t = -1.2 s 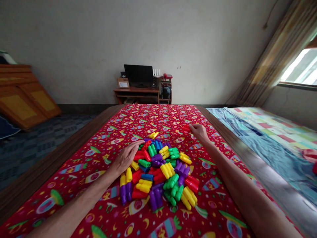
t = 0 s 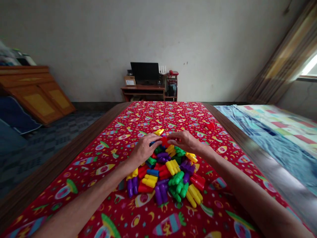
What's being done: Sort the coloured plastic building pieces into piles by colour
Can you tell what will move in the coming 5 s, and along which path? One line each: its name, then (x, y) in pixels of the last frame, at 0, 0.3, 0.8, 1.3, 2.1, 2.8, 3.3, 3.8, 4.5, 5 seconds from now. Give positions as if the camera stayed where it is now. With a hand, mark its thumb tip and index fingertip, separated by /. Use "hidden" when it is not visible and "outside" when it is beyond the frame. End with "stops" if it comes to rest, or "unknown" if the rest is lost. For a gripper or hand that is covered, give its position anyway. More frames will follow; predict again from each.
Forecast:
red building piece: (165, 141) (180, 123) (209, 129) (216, 132) (216, 132) (216, 132) hidden hidden hidden hidden
red building piece: (198, 181) (198, 181) (192, 162) (188, 158) (207, 134) (214, 135) hidden hidden hidden hidden
red building piece: (163, 172) (161, 167) (157, 160) (159, 160) (158, 157) (163, 149) (208, 128) (213, 129) hidden hidden
red building piece: hidden hidden hidden hidden hidden (158, 163) (158, 163) (155, 155) (202, 127) (209, 129)
red building piece: hidden hidden hidden hidden hidden hidden hidden hidden (138, 152) (136, 143)
left hand: (163, 141)/(164, 140) (182, 172)/(188, 156) (182, 182)/(194, 178) (161, 154)/(165, 150) (157, 159)/(160, 153) (165, 155)/(164, 146) (156, 162)/(154, 158) (156, 154)/(157, 152) (142, 146)/(143, 144) (141, 141)/(142, 137)
right hand: (167, 143)/(165, 143) (185, 126)/(182, 127) (211, 126)/(210, 130) (184, 142)/(191, 149) (205, 133)/(209, 139) (170, 150)/(172, 153) (206, 124)/(212, 133) (217, 126)/(217, 133) (196, 124)/(198, 132) (206, 127)/(206, 129)

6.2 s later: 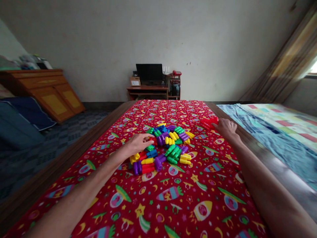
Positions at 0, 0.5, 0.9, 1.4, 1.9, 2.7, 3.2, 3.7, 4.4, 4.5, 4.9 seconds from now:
red building piece: (214, 121) (224, 130) (224, 130) hidden hidden hidden hidden hidden hidden hidden hidden
red building piece: (153, 141) (156, 133) (191, 117) (216, 124) (218, 124) (218, 124) (218, 124) (218, 124) hidden hidden hidden
red building piece: (143, 157) (143, 157) (143, 157) (143, 157) (143, 157) (143, 157) (143, 157) (175, 138) (207, 119) (209, 122) hidden
red building piece: (148, 168) (148, 168) (148, 168) (148, 168) (148, 168) (148, 168) (148, 168) (148, 168) (150, 168) (151, 168) (156, 152)
left hand: (154, 141)/(154, 139) (153, 133)/(150, 133) (160, 142)/(160, 141) (145, 159)/(150, 157) (137, 154)/(142, 150) (146, 139)/(147, 134) (161, 137)/(160, 134) (149, 155)/(152, 152) (150, 171)/(152, 166) (148, 175)/(154, 168) (159, 157)/(160, 150)
right hand: (212, 123)/(217, 124) (177, 127)/(176, 127) (191, 116)/(190, 120) (216, 124)/(217, 126) (224, 132)/(221, 126) (222, 113)/(220, 119) (164, 143)/(160, 138) (167, 137)/(167, 138) (203, 117)/(204, 119) (211, 122)/(213, 124) (207, 118)/(208, 123)

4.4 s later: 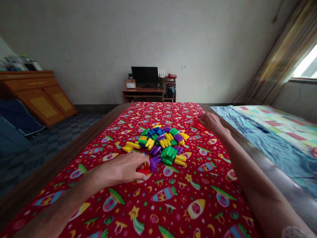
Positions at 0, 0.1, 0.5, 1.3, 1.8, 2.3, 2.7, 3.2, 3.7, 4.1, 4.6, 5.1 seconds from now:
red building piece: (144, 170) (146, 170) (150, 154) (205, 119) (199, 123) hidden hidden hidden hidden hidden hidden hidden
purple building piece: hidden hidden (165, 131) (165, 131) (165, 131) (165, 131) (163, 130) (167, 126) (177, 120) (178, 121) (180, 122) (181, 123)
purple building piece: hidden hidden hidden hidden hidden hidden hidden (167, 127) (167, 127) (167, 127) (178, 124) (178, 125)
left hand: (145, 173)/(147, 168) (143, 177)/(149, 170) (153, 159)/(155, 151) (168, 171)/(176, 159) (156, 152)/(162, 148) (131, 135)/(137, 133) (132, 135)/(137, 135) (131, 136)/(135, 131) (138, 140)/(144, 138) stops
right hand: (196, 119)/(197, 121) (204, 123)/(206, 126) (200, 119)/(201, 124) (206, 116)/(206, 117) (196, 117)/(195, 123) (166, 138)/(160, 136) (162, 135)/(163, 133) (168, 130)/(168, 128) (180, 121)/(178, 120) (170, 125)/(168, 121) (179, 125)/(176, 125) (145, 131)/(145, 131)

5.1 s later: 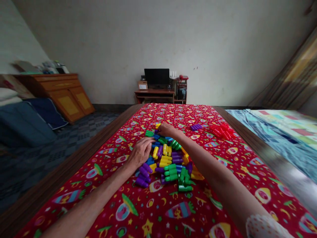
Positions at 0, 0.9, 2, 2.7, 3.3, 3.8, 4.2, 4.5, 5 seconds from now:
purple building piece: (160, 151) (160, 151) (160, 148) (183, 138) (201, 130) hidden hidden hidden hidden
purple building piece: (147, 169) (147, 169) (147, 169) (147, 169) (155, 145) (191, 124) (195, 126) (198, 128) hidden
purple building piece: hidden hidden hidden hidden hidden hidden (164, 149) (161, 148) (193, 123)
left hand: (150, 143)/(155, 142) (150, 144)/(156, 142) (153, 144)/(157, 146) (143, 151)/(143, 155) (155, 152)/(157, 143) (178, 168)/(185, 159) (159, 148)/(162, 146) (156, 150)/(156, 149) (161, 169)/(165, 162)
right hand: (158, 133)/(157, 133) (175, 130)/(173, 134) (160, 154)/(159, 149) unknown

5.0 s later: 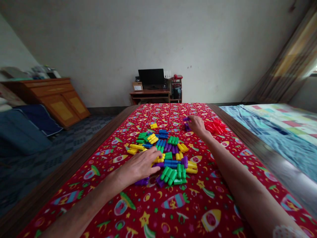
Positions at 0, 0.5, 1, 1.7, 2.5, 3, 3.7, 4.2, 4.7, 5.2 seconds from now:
purple building piece: (158, 165) (157, 147) (163, 123) (190, 125) hidden hidden hidden hidden hidden hidden
purple building piece: (167, 147) (167, 147) (167, 147) (167, 147) (160, 135) (184, 124) (189, 124) (189, 124) hidden hidden
purple building piece: (174, 149) (174, 149) (174, 149) (174, 149) (174, 149) (174, 150) (165, 142) (159, 136) (172, 116) (187, 125)
left hand: (157, 166)/(161, 160) (155, 145)/(156, 144) (159, 148)/(155, 137) (167, 160)/(167, 160) (163, 139)/(159, 137) (173, 155)/(180, 153) (163, 135)/(158, 137) (164, 139)/(157, 132) (164, 144)/(162, 142) (176, 168)/(181, 162)
right hand: (188, 121)/(187, 121) (165, 129)/(167, 134) (165, 125)/(165, 129) (195, 123)/(196, 123) (166, 134)/(165, 137) (186, 124)/(186, 126) (160, 139)/(157, 144) (160, 136)/(160, 138) (171, 121)/(171, 123) (190, 119)/(188, 116)

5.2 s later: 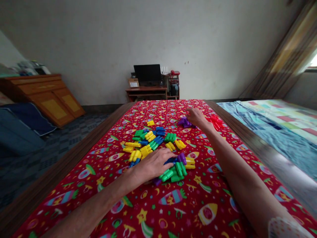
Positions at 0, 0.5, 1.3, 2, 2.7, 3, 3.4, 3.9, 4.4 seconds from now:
purple building piece: (182, 159) (183, 160) (178, 118) (183, 122) stops
blue building piece: hidden hidden hidden hidden (162, 130) (162, 130) (165, 131) (206, 129) hidden
blue building piece: hidden hidden hidden hidden (153, 131) (153, 131) (153, 134) (146, 129) (154, 127)
left hand: (174, 165)/(178, 159) (175, 160)/(184, 154) (161, 138)/(162, 134) (174, 161)/(177, 156) (139, 130)/(144, 129) (154, 134)/(155, 129) (157, 136)/(159, 132) (153, 130)/(151, 128) (155, 131)/(159, 124)
right hand: (188, 115)/(185, 113) (170, 127)/(168, 131) (180, 123)/(181, 126) (183, 122)/(186, 127) (165, 130)/(162, 132) (168, 132)/(166, 128) (169, 134)/(166, 130) (209, 129)/(207, 127) (194, 125)/(192, 128)

